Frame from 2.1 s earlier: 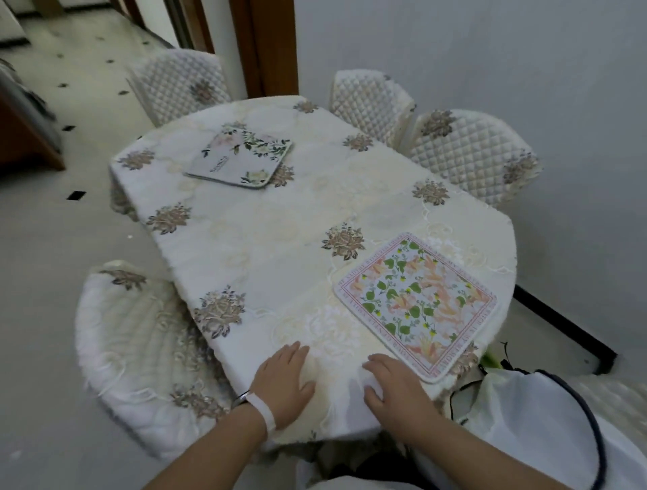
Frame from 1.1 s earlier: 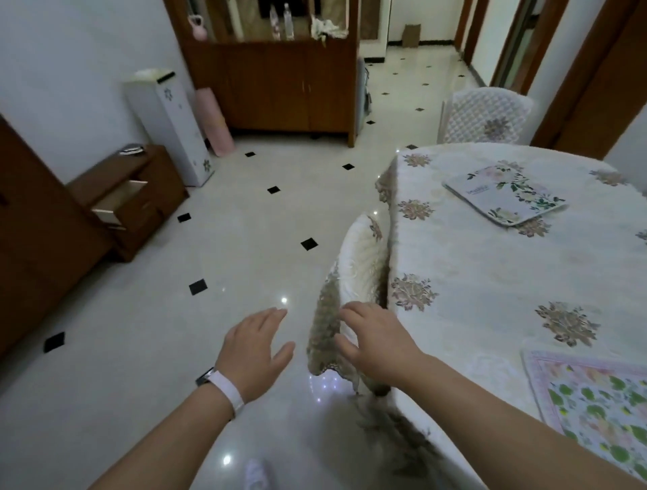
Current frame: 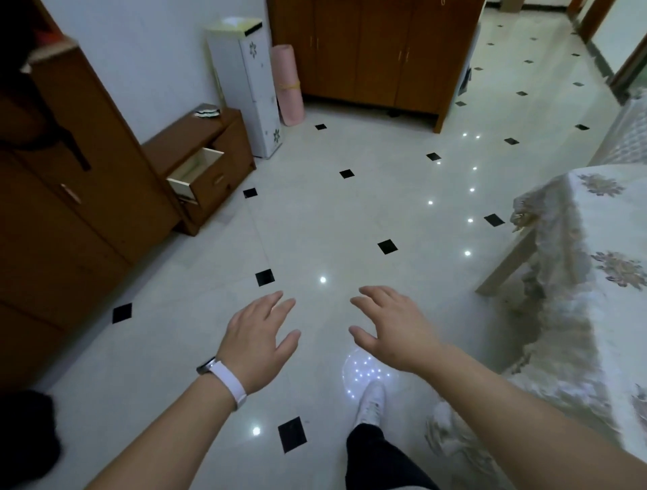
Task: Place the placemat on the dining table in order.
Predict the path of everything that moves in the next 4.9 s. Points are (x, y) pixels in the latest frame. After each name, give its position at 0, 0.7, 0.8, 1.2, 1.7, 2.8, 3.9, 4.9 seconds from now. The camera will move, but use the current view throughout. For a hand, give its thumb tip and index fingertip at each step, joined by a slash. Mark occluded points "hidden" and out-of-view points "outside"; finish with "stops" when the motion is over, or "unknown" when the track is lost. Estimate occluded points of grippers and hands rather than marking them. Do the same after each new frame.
left hand: (295, 331)/(291, 302) (366, 189)/(364, 184) (372, 181)/(371, 176) (382, 133)/(384, 132) (429, 103)/(433, 107) (603, 117)/(606, 124) outside outside
right hand: (354, 329)/(357, 306) (406, 194)/(406, 190) (413, 189)/(414, 186) (423, 138)/(426, 142) (462, 123)/(474, 123) (639, 146)/outside outside outside

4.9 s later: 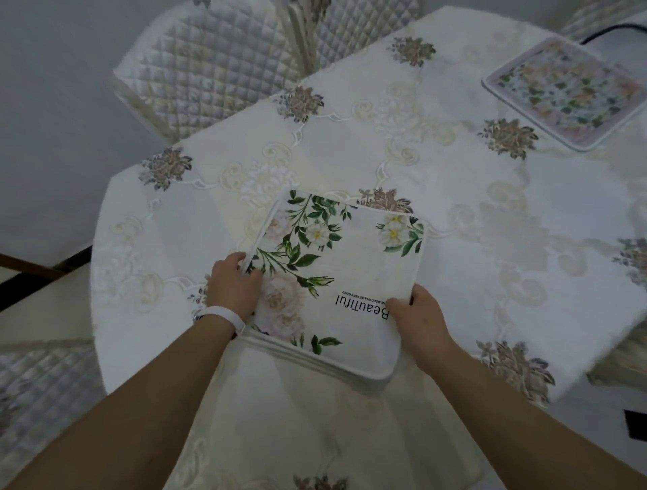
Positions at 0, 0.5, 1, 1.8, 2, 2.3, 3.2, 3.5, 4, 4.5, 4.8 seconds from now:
white floral placemat with 'Beautiful' text: (332, 281) (305, 296) (262, 368) outside outside outside outside outside outside outside outside
left hand: (258, 267)/(247, 254) (227, 296)/(231, 287) (168, 391)/(166, 388) outside outside outside outside outside outside outside outside
right hand: (390, 302)/(393, 291) (368, 329)/(359, 294) (337, 394)/(321, 363) (325, 487)/(302, 460) outside/(282, 486) outside outside outside outside outside outside

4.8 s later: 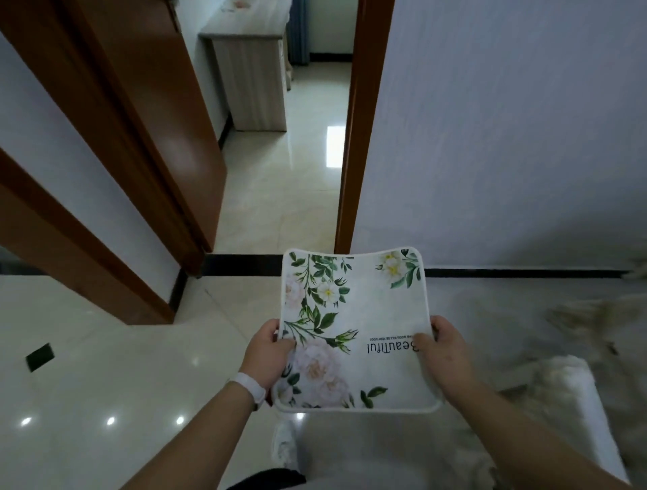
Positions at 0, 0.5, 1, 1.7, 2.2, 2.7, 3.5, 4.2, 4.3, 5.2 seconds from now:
white floral placemat with 'Beautiful' text: (355, 329) (393, 264) (461, 211) (588, 194) outside outside outside outside outside outside
left hand: (291, 340)/(297, 329) (344, 253)/(350, 246) (423, 198)/(429, 194) (552, 171)/(558, 167) (641, 170)/outside outside outside outside outside outside
right hand: (421, 338)/(416, 329) (438, 282)/(439, 273) (505, 226)/(505, 222) (626, 215)/(631, 213) outside outside outside outside outside outside

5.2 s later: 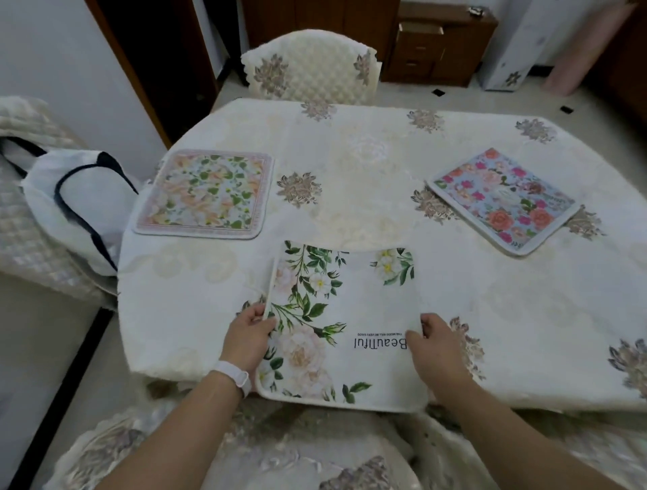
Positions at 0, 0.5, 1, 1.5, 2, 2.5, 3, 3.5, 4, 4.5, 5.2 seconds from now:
white floral placemat with 'Beautiful' text: (343, 322) (306, 304) stops
left hand: (274, 319)/(278, 315) (236, 308)/(240, 306) (237, 310)/(234, 301) (238, 308)/(231, 294) (291, 272)/(294, 248) (300, 257)/(299, 233) (279, 280)/(260, 253) (308, 342)/(309, 301) (310, 377)/(300, 328) (260, 351)/(248, 306) (311, 345)/(308, 313)
right hand: (410, 332)/(409, 324) (375, 312)/(373, 307) (373, 319)/(381, 305) (373, 320)/(382, 303) (307, 281)/(317, 256) (307, 260)/(310, 237) (334, 276)/(356, 253) (313, 326)/(317, 296) (325, 376)/(336, 332) (374, 352)/(395, 314) (430, 354)/(428, 333)

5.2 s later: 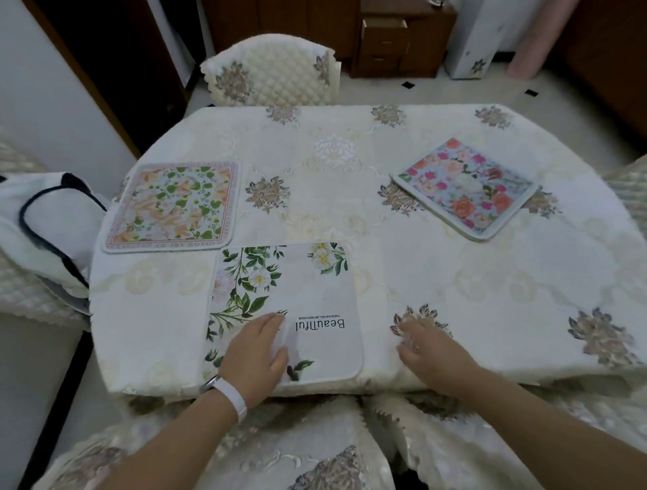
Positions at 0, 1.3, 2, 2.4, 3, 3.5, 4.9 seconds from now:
left hand: (284, 347)/(280, 316) (482, 342)/(472, 320) outside/(631, 325) outside outside (629, 224)/(589, 220) (494, 216)/(470, 218)
right hand: (399, 342)/(398, 323) (575, 352)/(553, 331) outside outside outside outside (533, 164)/(519, 160)

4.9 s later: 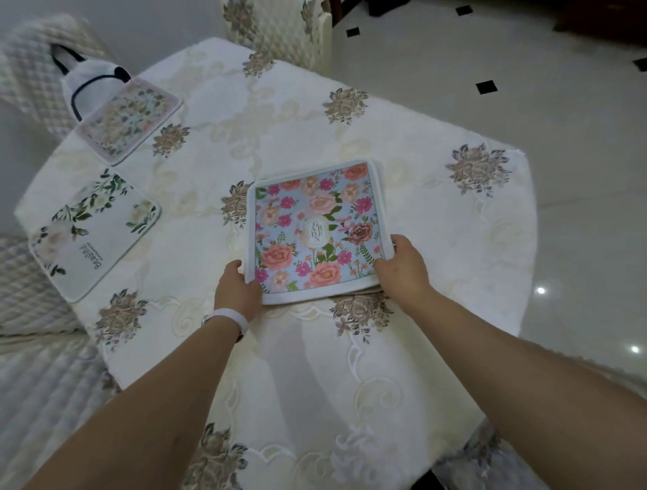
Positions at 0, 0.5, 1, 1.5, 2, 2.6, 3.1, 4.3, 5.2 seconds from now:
blue placemat with pink and orange roses: (315, 232) (309, 250) (222, 290) (162, 328) (158, 337) (164, 333) stops
left hand: (256, 278)/(240, 263) (242, 286)/(240, 287) (146, 314)/(147, 310) (85, 329)/(92, 325) (84, 325)/(94, 316) (106, 313)/(108, 298) (201, 283)/(214, 265) (159, 344)/(159, 312) (150, 332)/(153, 300)
right hand: (379, 257)/(381, 241) (370, 285)/(375, 269) (251, 342)/(260, 340) (157, 407)/(168, 394) (150, 432)/(156, 420) (208, 371)/(218, 362) (191, 310)/(208, 278) (153, 384)/(185, 347) (160, 404)/(194, 353)

